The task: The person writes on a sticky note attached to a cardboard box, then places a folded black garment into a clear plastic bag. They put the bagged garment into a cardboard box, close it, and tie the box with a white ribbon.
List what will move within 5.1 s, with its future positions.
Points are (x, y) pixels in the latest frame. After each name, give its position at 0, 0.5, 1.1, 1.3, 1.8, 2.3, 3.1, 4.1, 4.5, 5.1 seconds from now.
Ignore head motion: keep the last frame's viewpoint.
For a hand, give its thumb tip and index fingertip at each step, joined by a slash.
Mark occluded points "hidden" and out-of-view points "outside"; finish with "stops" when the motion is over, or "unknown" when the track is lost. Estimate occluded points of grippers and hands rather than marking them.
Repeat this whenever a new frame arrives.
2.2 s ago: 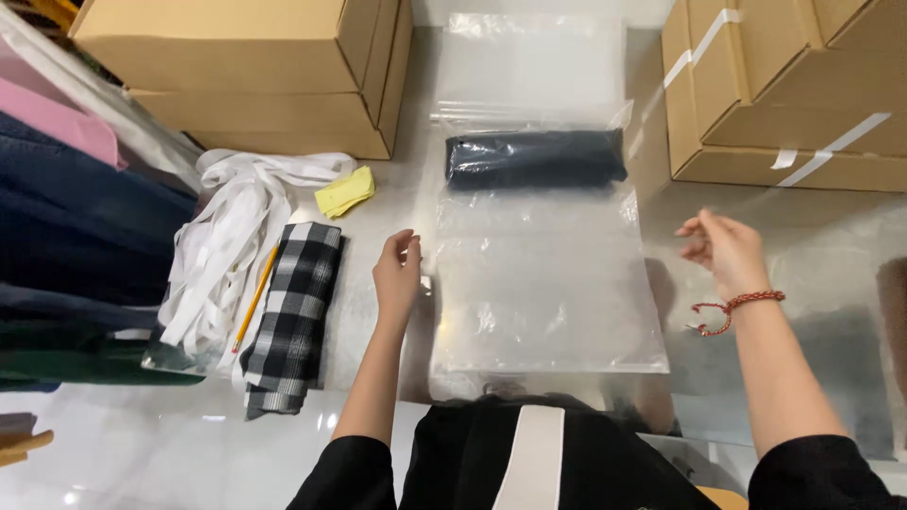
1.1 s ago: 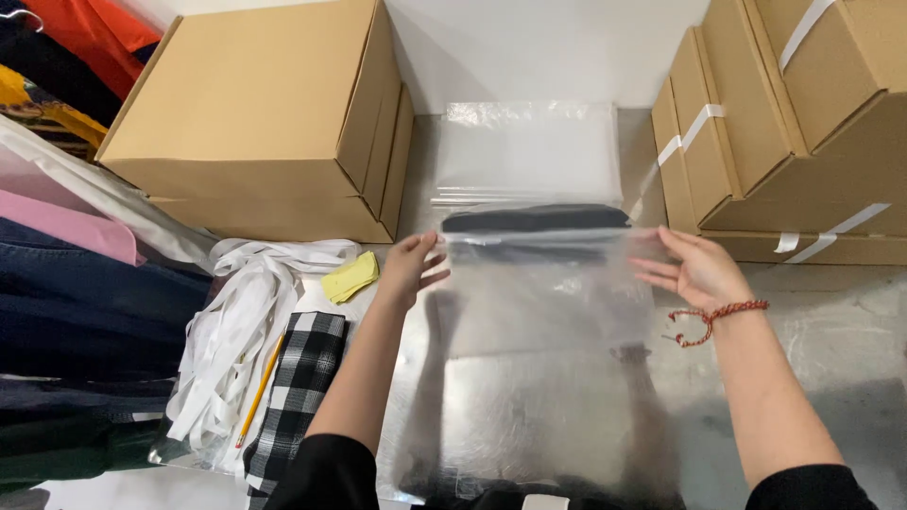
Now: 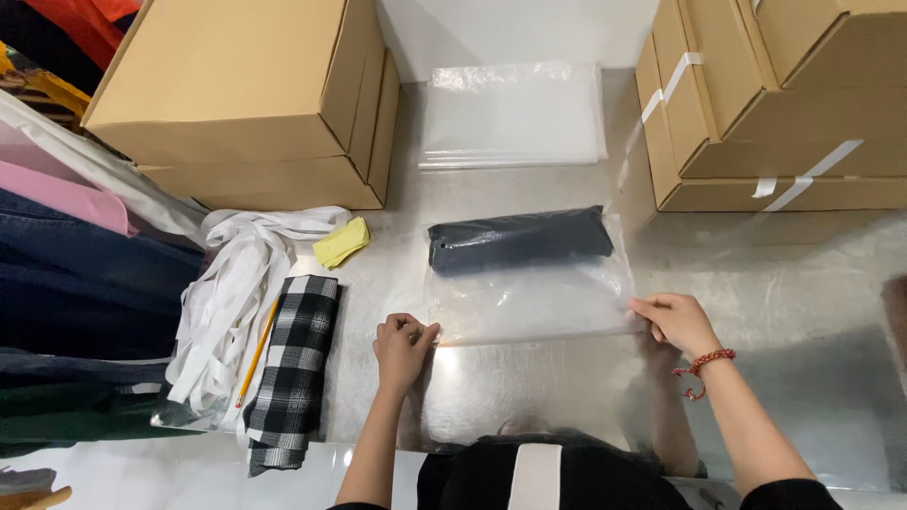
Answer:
clear plastic bag with folded black garment: (524, 264) (529, 271) (531, 271) (533, 275) (534, 282) (532, 279) (535, 277) (546, 291) stops
left hand: (439, 326)/(428, 345) (438, 316)/(423, 326) (449, 230)/(445, 245) (458, 234)/(450, 245) (453, 247)/(445, 250) (524, 302)/(525, 265) (542, 278)/(526, 238) (401, 238)/(390, 227) (394, 215)/(396, 209) (456, 273)/(437, 273)
right hand: (633, 301)/(635, 313) (646, 302)/(649, 312) (586, 220)/(589, 234) (584, 231)/(594, 241) (599, 224)/(608, 228) (523, 302)/(520, 266) (540, 271)/(550, 236) (508, 295)/(514, 256) (539, 280)/(548, 245) (605, 255)/(637, 256)

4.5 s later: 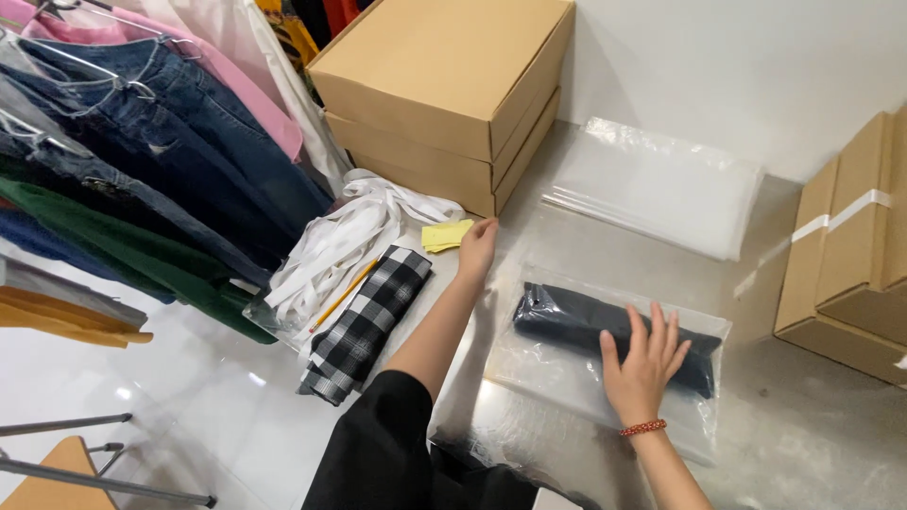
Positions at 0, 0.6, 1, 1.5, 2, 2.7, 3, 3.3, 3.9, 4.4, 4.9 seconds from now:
clear plastic bag with folded black garment: (611, 354) (608, 348) (619, 347) (713, 401) (770, 422) (749, 430) stops
brown cardboard box with hinged lid: (442, 62) (442, 62) (442, 62) (442, 62) (442, 62) (442, 62) (442, 62) (435, 51) (462, 37) (607, 106) (638, 191)
left hand: (495, 222)/(498, 218) (526, 296)/(508, 289) (532, 297)/(511, 290) (620, 342)/(598, 333) (591, 307)/(579, 305) (463, 141)/(468, 153) (463, 121)/(471, 144) (475, 104)/(451, 147) (501, 134)/(475, 161) (593, 244)/(549, 241) (561, 245)/(550, 266)
right hand: (604, 335)/(628, 307) (682, 343)/(715, 361) (682, 346)/(705, 358) (801, 409)/(828, 426) (783, 395)/(822, 377) (614, 333)/(616, 323) (618, 332)/(617, 325) (630, 329)/(622, 323) (654, 305)/(650, 300) (682, 179)/(739, 186) (751, 266)/(733, 269)

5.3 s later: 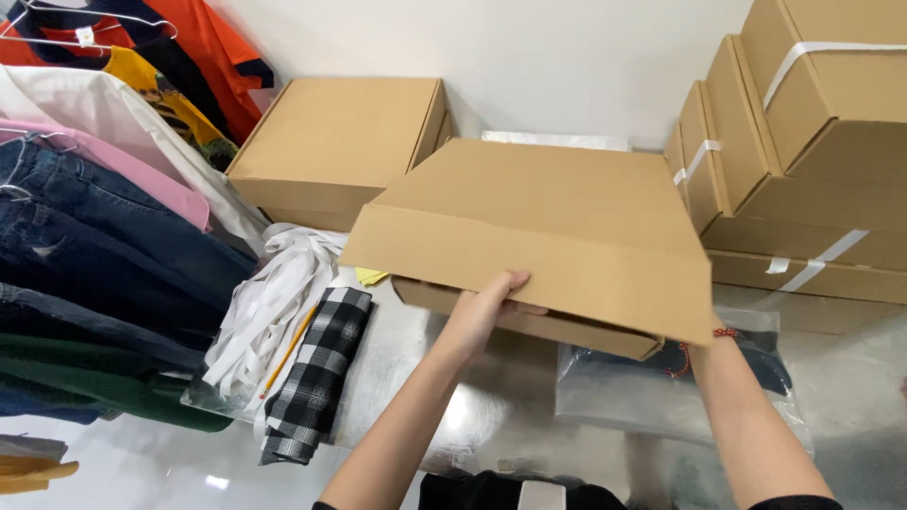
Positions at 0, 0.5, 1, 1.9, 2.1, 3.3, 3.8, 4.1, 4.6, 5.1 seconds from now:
clear plastic bag with folded black garment: (673, 377) (673, 377) (673, 377) (695, 361) (691, 366) (822, 462) outside (782, 300) (508, 360) (510, 365)
brown cardboard box with hinged lid: (536, 241) (460, 276) (444, 269) (460, 281) stops
left hand: (527, 277)/(522, 274) (457, 117)/(444, 141) (397, 131)/(404, 121) (590, 398)/(584, 341) (575, 413)/(613, 358) (739, 371)/(682, 328) (779, 346)/(764, 341) (642, 257)/(617, 256) (436, 358)/(426, 363) (352, 267)/(329, 256)
right hand: (661, 248)/(642, 256) (590, 267)/(593, 284) (573, 290)/(564, 295) (750, 332)/(774, 360) (736, 356)/(759, 359) outside outside (904, 312)/outside (536, 315)/(554, 272) (590, 301)/(595, 260)

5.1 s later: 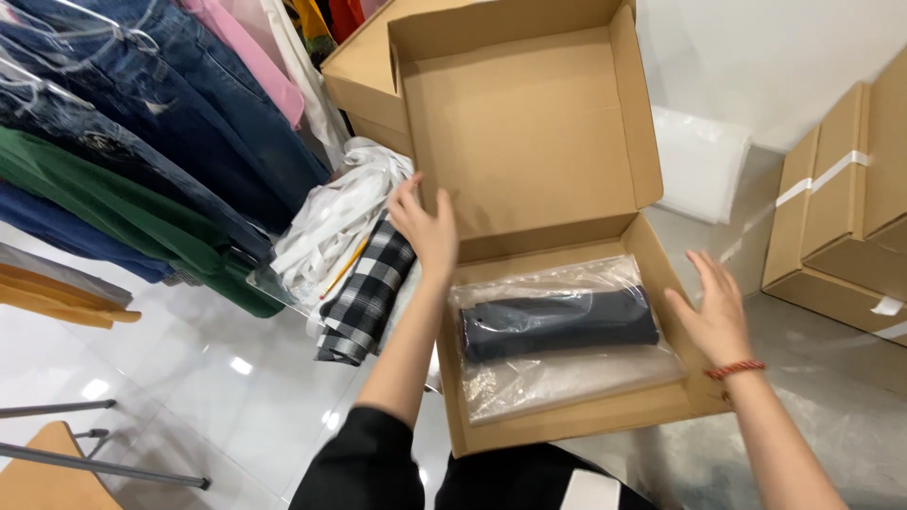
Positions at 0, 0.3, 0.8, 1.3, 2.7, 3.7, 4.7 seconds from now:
clear plastic bag with folded black garment: (561, 334) (561, 334) (553, 306) (552, 292) hidden hidden hidden
brown cardboard box with hinged lid: (539, 238) (536, 238) (544, 224) (571, 248) (571, 292) (579, 204) (565, 206)
left hand: (441, 195)/(421, 178) (424, 141)/(390, 162) (446, 129)/(425, 111) (450, 222)/(438, 188) (429, 291)/(421, 272) (374, 187)/(405, 152) (427, 211)/(394, 175)
right hand: (669, 292)/(687, 253) (680, 316)/(673, 307) (671, 301)/(663, 293) (731, 253)/(806, 215) (754, 372)/(723, 314) (842, 176)/(762, 155) (730, 217)/(748, 170)

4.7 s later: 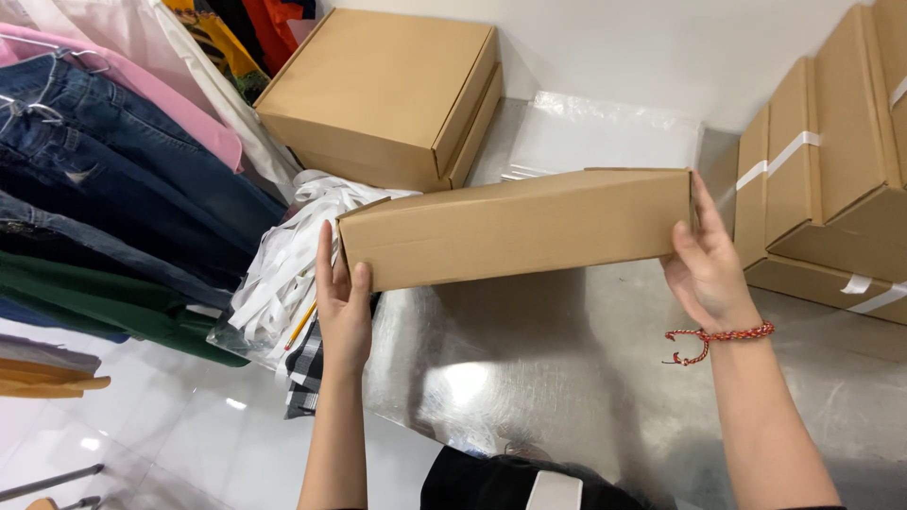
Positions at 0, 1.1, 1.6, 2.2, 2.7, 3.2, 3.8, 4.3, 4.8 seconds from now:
brown cardboard box with hinged lid: (516, 227) (623, 292) (604, 282) stops
long white ribbon: hidden hidden hidden (290, 259) (267, 259) (203, 202) (339, 169) (317, 218) (298, 237)
left hand: (361, 266)/(324, 227) (483, 297)/(475, 272) (416, 280)/(420, 266) (281, 308)/(254, 285) (243, 259)/(246, 265) (161, 168)/(180, 168) (282, 148)/(277, 156) (271, 222)/(246, 217) (127, 241)/(139, 258)
right hand: (678, 226)/(690, 173) (760, 335)/(750, 308) (622, 296)/(629, 265) (451, 349)/(449, 313) (450, 347)/(450, 310) (441, 319)/(435, 300) (384, 233)/(380, 238) (318, 286)/(312, 247) (458, 192)/(443, 187)

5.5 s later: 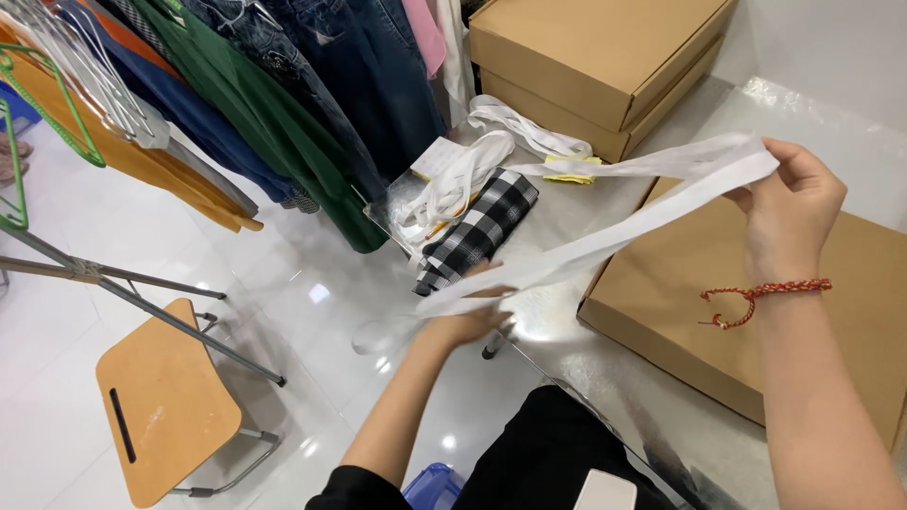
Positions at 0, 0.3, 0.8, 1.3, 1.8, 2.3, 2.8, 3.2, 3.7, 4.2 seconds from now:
long white ribbon: (652, 210) (696, 236) (629, 227) (508, 236) (484, 243) (535, 272) (547, 291) (724, 294) (871, 433) (840, 383)
left hand: (512, 314)/(515, 291) (581, 310)/(581, 322) (613, 209)/(625, 206) (514, 194)/(534, 200) (478, 247)/(496, 251) (496, 263)/(536, 292) (536, 270)/(586, 266) (653, 393)/(680, 377) (648, 309)/(637, 312) (836, 330)/(824, 325)
right hand: (743, 150)/(740, 144) (750, 192)/(757, 178) (679, 311)/(644, 308) (588, 234)/(564, 239) (495, 199)/(474, 216) (530, 275)/(521, 289) (580, 323)/(554, 345) (801, 232)/(755, 222) outside outside

